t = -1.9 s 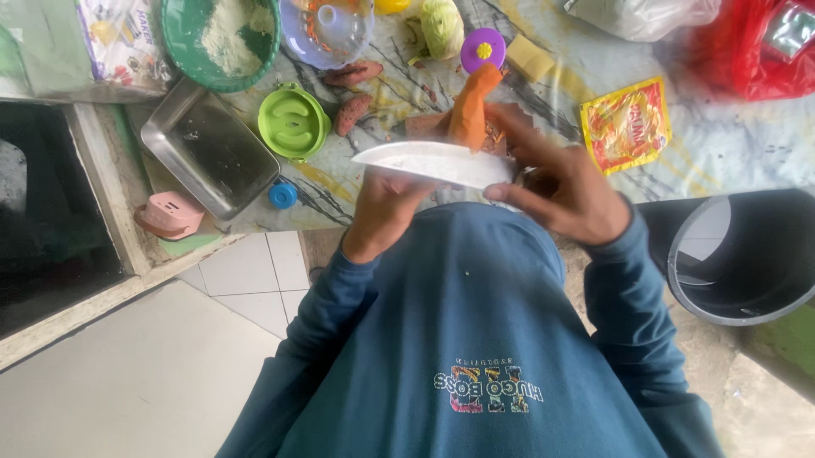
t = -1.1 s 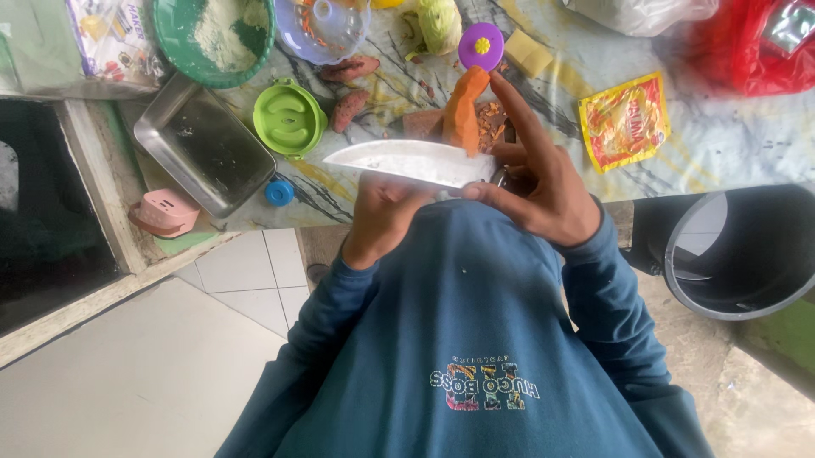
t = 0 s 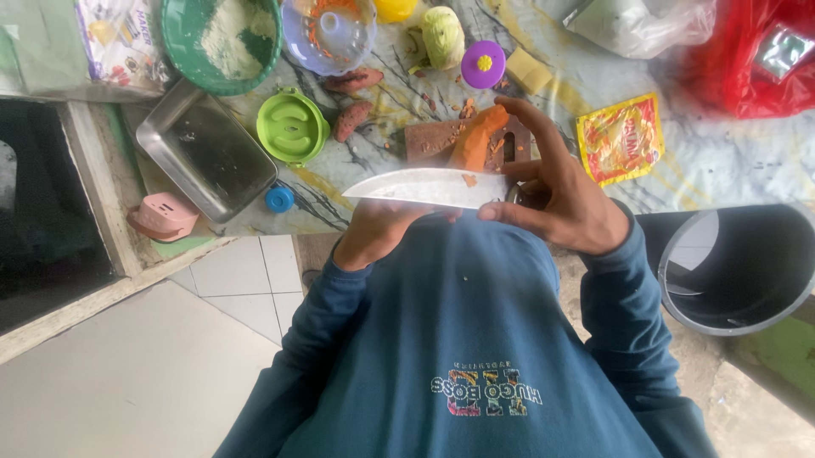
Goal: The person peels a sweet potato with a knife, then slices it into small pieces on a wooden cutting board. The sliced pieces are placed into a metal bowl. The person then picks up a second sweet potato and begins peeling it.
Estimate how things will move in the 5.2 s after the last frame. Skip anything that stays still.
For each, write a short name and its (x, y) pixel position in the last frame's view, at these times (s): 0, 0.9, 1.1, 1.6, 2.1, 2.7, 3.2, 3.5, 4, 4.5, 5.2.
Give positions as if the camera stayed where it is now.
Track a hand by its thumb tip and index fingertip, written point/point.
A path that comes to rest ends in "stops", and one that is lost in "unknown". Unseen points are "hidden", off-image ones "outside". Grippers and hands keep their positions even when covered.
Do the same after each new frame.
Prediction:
peeled orange sweet potato: (470, 151) (458, 128) (460, 134) (469, 141) (472, 143) (466, 134) (463, 146) (458, 152) (473, 145) (484, 141) (407, 139)
large kitchen knife: (460, 190) (474, 163) (456, 179) (466, 173) (464, 177) (461, 166) (472, 176) (473, 181) (472, 173) (466, 165) (482, 145)
left hand: (433, 206)/(454, 201) (439, 181)/(446, 165) (439, 182)/(436, 139) (434, 193)/(444, 167) (438, 199)/(448, 185) (437, 184)/(442, 150) (427, 195)/(435, 157) (422, 198)/(434, 159) (437, 191)/(445, 169) (441, 195)/(450, 173) (398, 165)/(395, 136)
right hand: (490, 217)/(515, 98) (497, 196)/(521, 98) (483, 209)/(527, 87) (493, 204)/(514, 91) (492, 207)/(514, 92) (490, 194)/(511, 81) (500, 203)/(500, 113) (498, 207)/(496, 128) (493, 199)/(509, 108) (489, 197)/(488, 145) (499, 182)/(512, 144)

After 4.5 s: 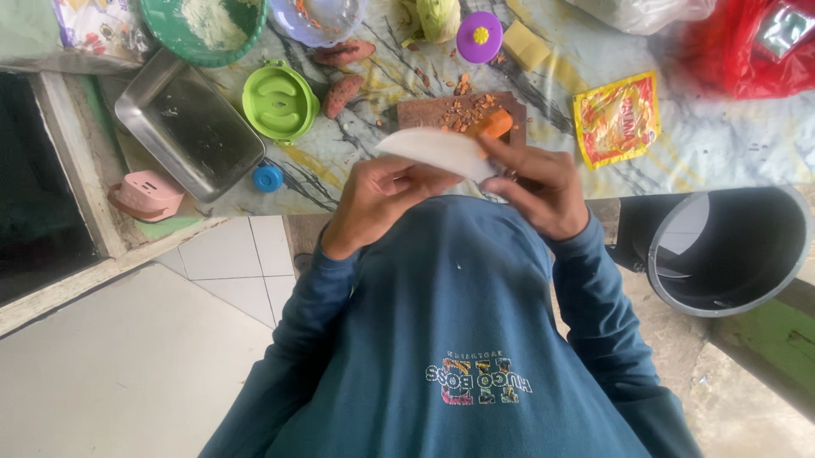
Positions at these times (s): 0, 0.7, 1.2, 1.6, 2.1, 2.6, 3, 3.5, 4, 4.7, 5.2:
peeled orange sweet potato: (481, 131) (400, 126) (406, 122) (420, 131) (416, 148) (441, 132) (447, 138) (445, 140) (449, 140) (448, 150) (413, 135)
large kitchen knife: (462, 155) (478, 133) (473, 127) (490, 115) (463, 125) (450, 157) (445, 161) (456, 157) (451, 162) (497, 98) (509, 121)
left hand: (435, 188)/(445, 164) (390, 153)/(387, 122) (400, 153)/(390, 121) (403, 152)/(385, 121) (393, 134)/(417, 107) (422, 151)/(438, 145) (420, 146)/(443, 154) (419, 148)/(447, 163) (425, 157)/(449, 171) (428, 154)/(452, 112) (390, 138)/(410, 99)
right hand: (485, 189)/(486, 135) (495, 172)/(509, 132) (492, 173)/(510, 123) (501, 159)/(510, 118) (485, 171)/(494, 127) (474, 187)/(491, 104) (469, 186)/(496, 87) (478, 183)/(499, 88) (477, 190)/(502, 88) (508, 138)/(524, 79) (521, 163)/(540, 124)

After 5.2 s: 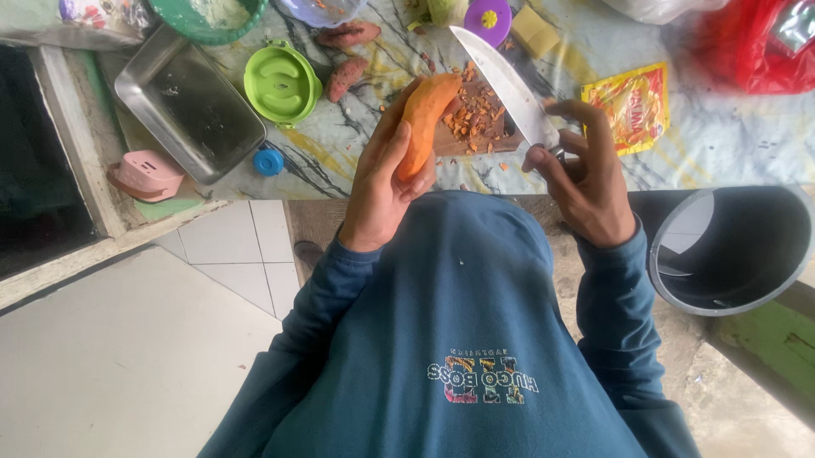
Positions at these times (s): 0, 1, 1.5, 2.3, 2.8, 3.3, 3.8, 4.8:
peeled orange sweet potato: (423, 120) (454, 142) (452, 145) (455, 150) (454, 149) (443, 144) (446, 135) (479, 126)
large kitchen knife: (523, 107) (439, 179) (449, 161) (449, 170) (448, 165) (504, 119) (509, 113) (468, 153)
left hand: (399, 121)/(421, 80) (428, 147)/(453, 104) (425, 163)/(450, 169) (432, 164)/(456, 130) (424, 164)/(445, 175) (424, 161)/(437, 111) (435, 157)/(436, 100) (463, 171)/(467, 158)
right hand: (534, 151)/(556, 110) (467, 205)/(505, 87) (476, 184)/(492, 102) (472, 201)/(509, 108) (471, 193)/(501, 114) (512, 159)/(534, 111) (515, 154)/(544, 109) (483, 184)/(535, 86)

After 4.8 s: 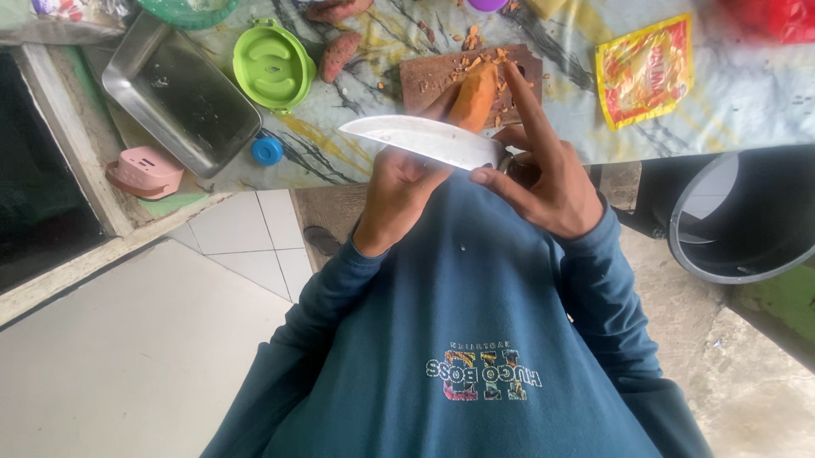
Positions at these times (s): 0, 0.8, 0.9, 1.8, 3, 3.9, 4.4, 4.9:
peeled orange sweet potato: (466, 112) (461, 119) (457, 116) (472, 123) (463, 122) (445, 107) (458, 110) (469, 125)
large kitchen knife: (453, 145) (486, 101) (501, 103) (460, 156) (459, 145) (505, 99) (486, 118) (451, 150)
left hand: (452, 162)/(456, 148) (449, 153)/(450, 98) (444, 146)/(446, 90) (449, 155)/(468, 155) (435, 161)/(451, 115) (436, 130)/(437, 82) (443, 145)/(441, 98) (450, 166)/(456, 124)
right hand: (472, 176)/(521, 66) (511, 142)/(524, 76) (525, 143)/(554, 66) (488, 185)/(519, 77) (483, 173)/(501, 89) (523, 149)/(554, 92) (504, 161)/(538, 89) (477, 178)/(517, 83)

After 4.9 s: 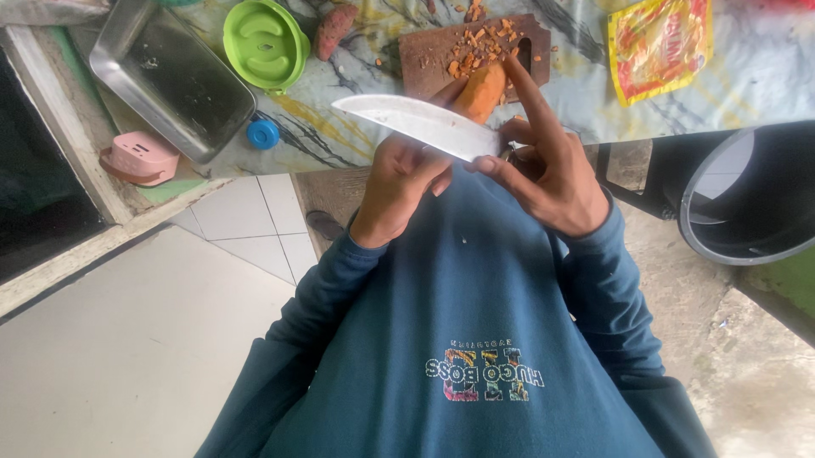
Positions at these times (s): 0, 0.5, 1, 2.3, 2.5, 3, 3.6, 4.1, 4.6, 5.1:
peeled orange sweet potato: (470, 106) (469, 117) (462, 135) (482, 142) (479, 144) (479, 128) (466, 103) (462, 99) (442, 84) (459, 74)
large kitchen knife: (451, 134) (454, 141) (493, 126) (478, 143) (525, 101) (480, 133) (475, 103) (509, 54) (517, 52) (468, 109)
left hand: (450, 151)/(456, 105) (444, 165)/(451, 126) (443, 169)/(446, 118) (468, 180)/(470, 141) (461, 178)/(460, 124) (446, 149)/(459, 128) (438, 130)/(443, 108) (455, 142)/(442, 87) (439, 124)/(426, 76) (446, 132)/(434, 106)
right hand: (479, 163)/(522, 59) (481, 172)/(517, 73) (515, 168)/(540, 100) (503, 185)/(525, 92) (526, 144)/(548, 83) (506, 169)/(543, 73) (506, 141)/(519, 62) (520, 104)/(528, 47) (530, 103)/(540, 48) (494, 133)/(521, 34)

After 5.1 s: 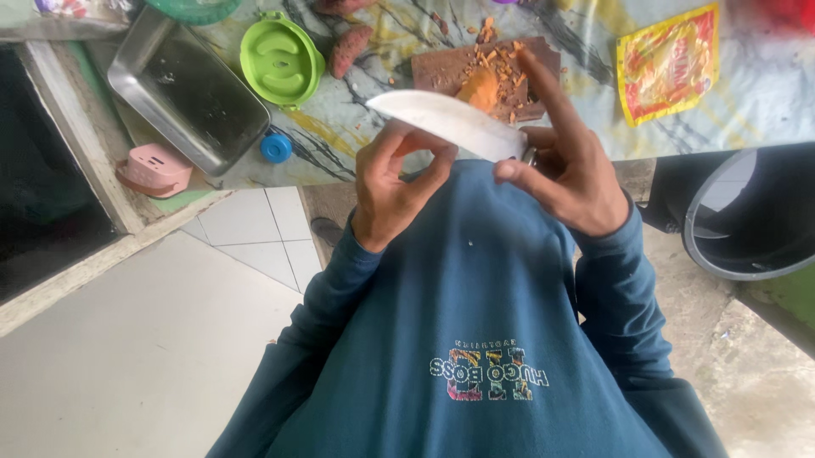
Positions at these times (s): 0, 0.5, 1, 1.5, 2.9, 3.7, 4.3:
peeled orange sweet potato: (466, 99) (468, 99) (473, 101) (464, 112) (480, 130) (453, 159) (439, 136)
large kitchen knife: (474, 131) (463, 128) (468, 136) (460, 149) (456, 145) (482, 121) (494, 108)
left hand: (453, 152)/(442, 128) (444, 152)/(439, 120) (443, 164)/(441, 123) (439, 163)/(436, 116) (443, 174)/(447, 155) (439, 186)/(434, 159) (410, 158)/(417, 122)
right hand: (498, 155)/(525, 64) (487, 169)/(508, 68) (497, 172)/(517, 56) (486, 181)/(501, 74) (475, 182)/(487, 95) (500, 163)/(486, 117) (516, 150)/(533, 87)

